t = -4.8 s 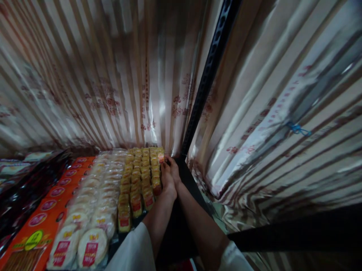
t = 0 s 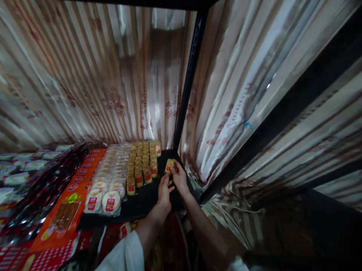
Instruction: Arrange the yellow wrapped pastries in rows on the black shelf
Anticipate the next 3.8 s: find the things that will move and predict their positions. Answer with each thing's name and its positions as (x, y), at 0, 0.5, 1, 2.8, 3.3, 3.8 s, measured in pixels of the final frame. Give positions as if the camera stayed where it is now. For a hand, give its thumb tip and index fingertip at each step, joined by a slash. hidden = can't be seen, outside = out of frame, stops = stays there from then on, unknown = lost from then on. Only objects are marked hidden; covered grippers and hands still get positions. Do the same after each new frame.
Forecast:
yellow wrapped pastry: (169, 166) (161, 153) (160, 154) stops
right hand: (172, 168)/(173, 160) (163, 154)/(163, 148) (162, 156)/(162, 152) (156, 253)/(154, 240) unknown

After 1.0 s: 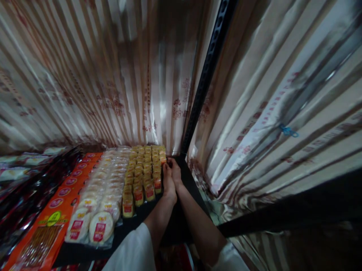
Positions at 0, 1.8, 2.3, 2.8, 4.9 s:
yellow wrapped pastry: hidden hidden hidden outside (164, 166)
right hand: (166, 165)/(166, 159) outside unknown

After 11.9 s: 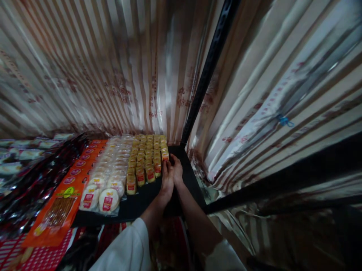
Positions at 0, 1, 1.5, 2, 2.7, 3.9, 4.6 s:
yellow wrapped pastry: hidden hidden hidden (164, 238) (168, 202) (165, 162) (165, 164)
left hand: (170, 167)/(166, 161) (171, 206)/(170, 194) unknown
right hand: (167, 161)/(168, 154) (170, 189)/(167, 182) unknown

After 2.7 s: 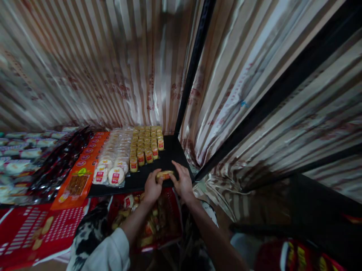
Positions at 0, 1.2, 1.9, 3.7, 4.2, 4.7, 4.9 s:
yellow wrapped pastry: (165, 175) (162, 148) (162, 149) (161, 147) (161, 147) (161, 147) hidden
yellow wrapped pastry: hidden hidden hidden (154, 201) (166, 161) (163, 149) (162, 151)
left hand: (161, 177)/(162, 170) (163, 164)/(164, 156) (163, 160)/(164, 155) (149, 205)/(150, 198) (164, 168)/(163, 161) (162, 159)/(163, 154) (162, 160)/(163, 155)
right hand: (170, 174)/(172, 163) (164, 151)/(165, 146) (165, 152)/(167, 146) (157, 207)/(156, 199) (169, 166)/(169, 161) (165, 153)/(164, 147) (165, 155)/(165, 148)

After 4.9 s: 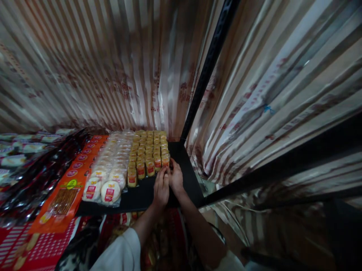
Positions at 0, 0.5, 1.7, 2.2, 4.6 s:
left hand: (166, 175)/(167, 167) (166, 174)/(167, 167) (168, 173)/(169, 166) (168, 185)/(173, 178) unknown
right hand: (169, 167)/(170, 158) (169, 166)/(169, 157) (175, 149)/(170, 145) (183, 164)/(179, 159) (150, 226)/(151, 216)

